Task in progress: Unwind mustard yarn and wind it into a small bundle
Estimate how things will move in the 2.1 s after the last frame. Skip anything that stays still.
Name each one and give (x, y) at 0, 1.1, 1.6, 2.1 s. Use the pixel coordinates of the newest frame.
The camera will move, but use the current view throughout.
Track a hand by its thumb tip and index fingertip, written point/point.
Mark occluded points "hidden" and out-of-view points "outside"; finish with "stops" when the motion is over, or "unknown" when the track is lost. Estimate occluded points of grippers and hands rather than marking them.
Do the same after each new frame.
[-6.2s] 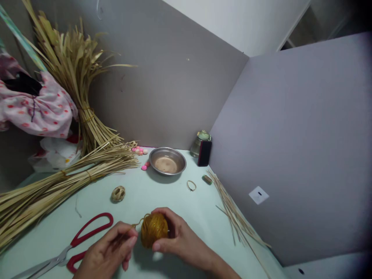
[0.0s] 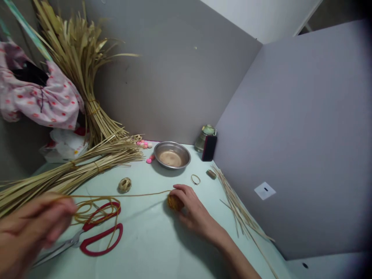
ball of mustard yarn: (174, 201) (183, 213) (183, 213) (161, 266)
length of mustard yarn: hidden (143, 213) (165, 201) (200, 193)
right hand: (180, 216)/(168, 195) (223, 165)/(220, 175) (183, 181)/(186, 194) (285, 147)/(279, 158)

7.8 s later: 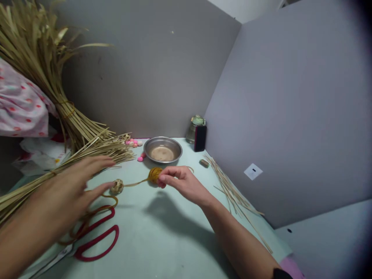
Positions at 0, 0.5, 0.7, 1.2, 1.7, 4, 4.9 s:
red-handled scissors: (87, 239) (87, 239) (87, 239) (87, 239) (75, 248) (134, 247) (146, 249)
length of mustard yarn: (99, 208) (68, 212) (65, 211) (117, 205) (105, 209) (78, 213) (68, 214)
right hand: (158, 177)/(159, 185) (161, 175)/(155, 185) (157, 187)/(156, 188) (151, 194)/(149, 198) (80, 248)/(90, 245) (142, 269)/(149, 255) (150, 167)/(151, 171)

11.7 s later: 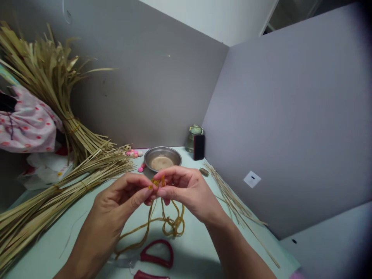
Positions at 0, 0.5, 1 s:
left hand: (152, 188)/(151, 189) (154, 190)/(138, 193) (163, 198)/(161, 188)
right hand: (155, 195)/(154, 180) (152, 198)/(148, 191) (154, 192)/(152, 193)

